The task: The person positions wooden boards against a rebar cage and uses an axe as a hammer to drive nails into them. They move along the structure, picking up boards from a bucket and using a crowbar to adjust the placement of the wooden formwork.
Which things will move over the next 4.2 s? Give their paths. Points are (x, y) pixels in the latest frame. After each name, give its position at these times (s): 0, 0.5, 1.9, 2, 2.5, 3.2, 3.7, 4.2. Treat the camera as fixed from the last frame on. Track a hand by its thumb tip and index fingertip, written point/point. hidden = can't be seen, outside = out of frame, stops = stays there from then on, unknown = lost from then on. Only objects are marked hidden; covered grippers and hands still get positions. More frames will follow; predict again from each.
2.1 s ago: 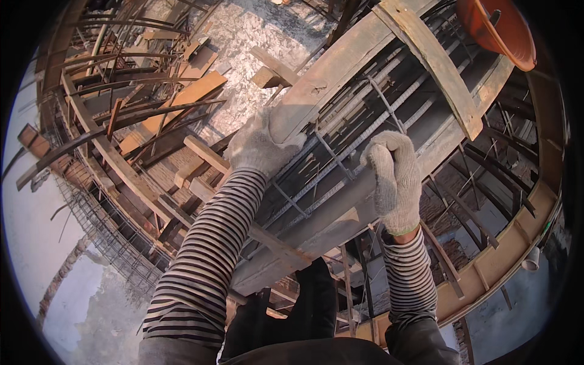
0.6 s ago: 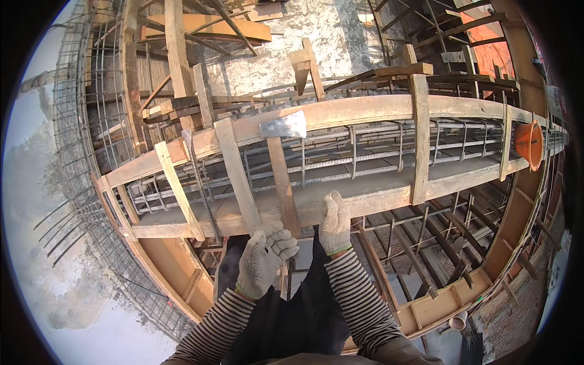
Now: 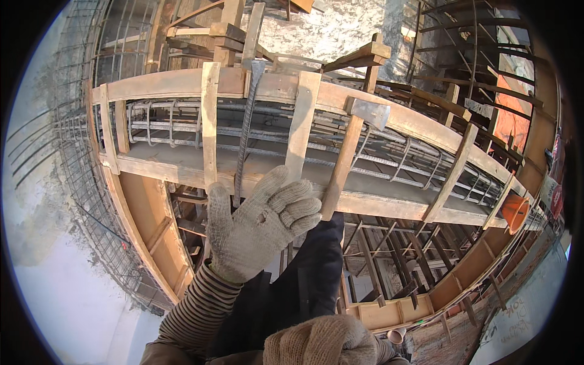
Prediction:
left hand: (210, 186)/(286, 168) (228, 203)/(288, 184) (270, 245)/(273, 220) (259, 256)/(266, 232) (273, 260)/(270, 239) (218, 274)/(238, 261) (198, 303)/(214, 281) (173, 272)/(175, 260)
right hand: (358, 345)/(316, 352) (298, 228)/(302, 216) (267, 200)/(278, 197) (269, 199)/(280, 205) (241, 229)/(260, 233) (221, 250)/(228, 250) (241, 232)/(239, 227) (206, 246)/(207, 248)

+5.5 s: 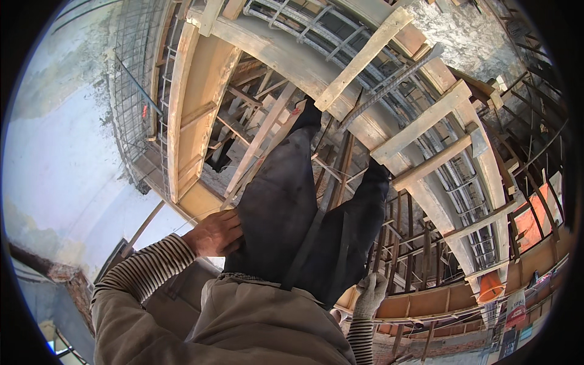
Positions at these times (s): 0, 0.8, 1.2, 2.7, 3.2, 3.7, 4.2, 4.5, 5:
axe with wooden handle: (446, 155) (446, 155) (446, 155) (456, 154) (453, 148) (450, 150) (454, 160) (455, 158) (356, 85)
left hand: (237, 246)/(241, 233) (246, 262)/(249, 246) (248, 227)/(246, 224) (286, 44)/(282, 31) outside outside outside outside outside
right hand: (372, 275)/(370, 277) (336, 333)/(335, 335) (333, 341)/(331, 343) (436, 157)/(440, 168) (430, 158)/(437, 172) (432, 158)/(437, 174) (437, 164)/(444, 183) (437, 166)/(441, 180) (336, 105)/(347, 116)

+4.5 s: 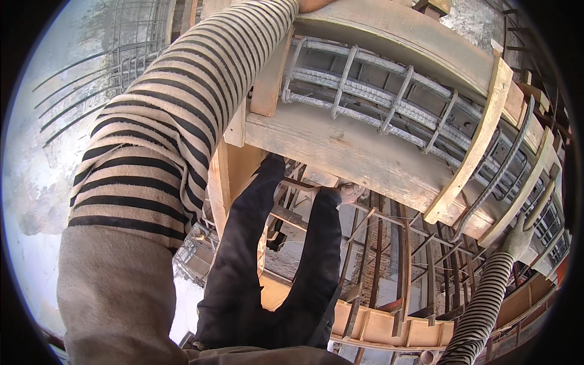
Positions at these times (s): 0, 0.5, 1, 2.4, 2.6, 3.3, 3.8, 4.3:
axe with wooden handle: (540, 204) (505, 222) (417, 106) (403, 101) (404, 100) (404, 99) (398, 95) (355, 91)
left hand: outside outside outside (274, 102)/(272, 73) (279, 108)/(277, 78) outside outside outside
right hand: (522, 213)/(524, 221) (453, 219)/(459, 221) (386, 156)/(410, 161) (386, 151)/(412, 158) (383, 149)/(408, 157) (381, 149)/(407, 157) (384, 149)/(410, 158) (370, 159)/(399, 160)

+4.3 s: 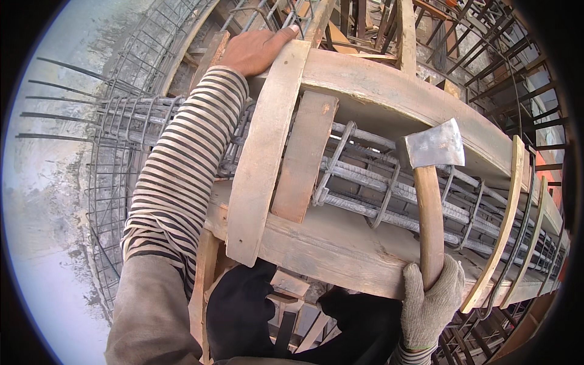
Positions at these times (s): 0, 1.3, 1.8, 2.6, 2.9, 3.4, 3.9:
axe with wooden handle: (428, 192) (415, 194) (500, 193) (337, 169) (295, 204) (374, 175) (453, 199)
small steel nail: hidden hidden (232, 221) (246, 224) (246, 226) (245, 232) (245, 232)
left hand: (293, 35)/(280, 42) (275, 348)/(282, 350) (241, 223)/(242, 215) (250, 227)/(250, 219) (250, 228)/(251, 219) (224, 200)/(238, 186) (280, 27)/(282, 27)
right hand: (412, 268)/(439, 262) (414, 273)/(448, 257) (401, 296)/(462, 245) (356, 300)/(421, 241) (362, 291)/(355, 245) (378, 284)/(419, 225) (424, 261)/(437, 230)

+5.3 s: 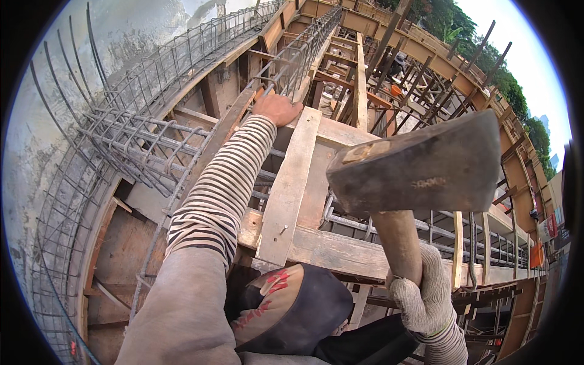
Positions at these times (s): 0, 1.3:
axe with wooden handle: (397, 210) (353, 223)
right hand: (385, 291)/(396, 255) (372, 288)/(387, 255)

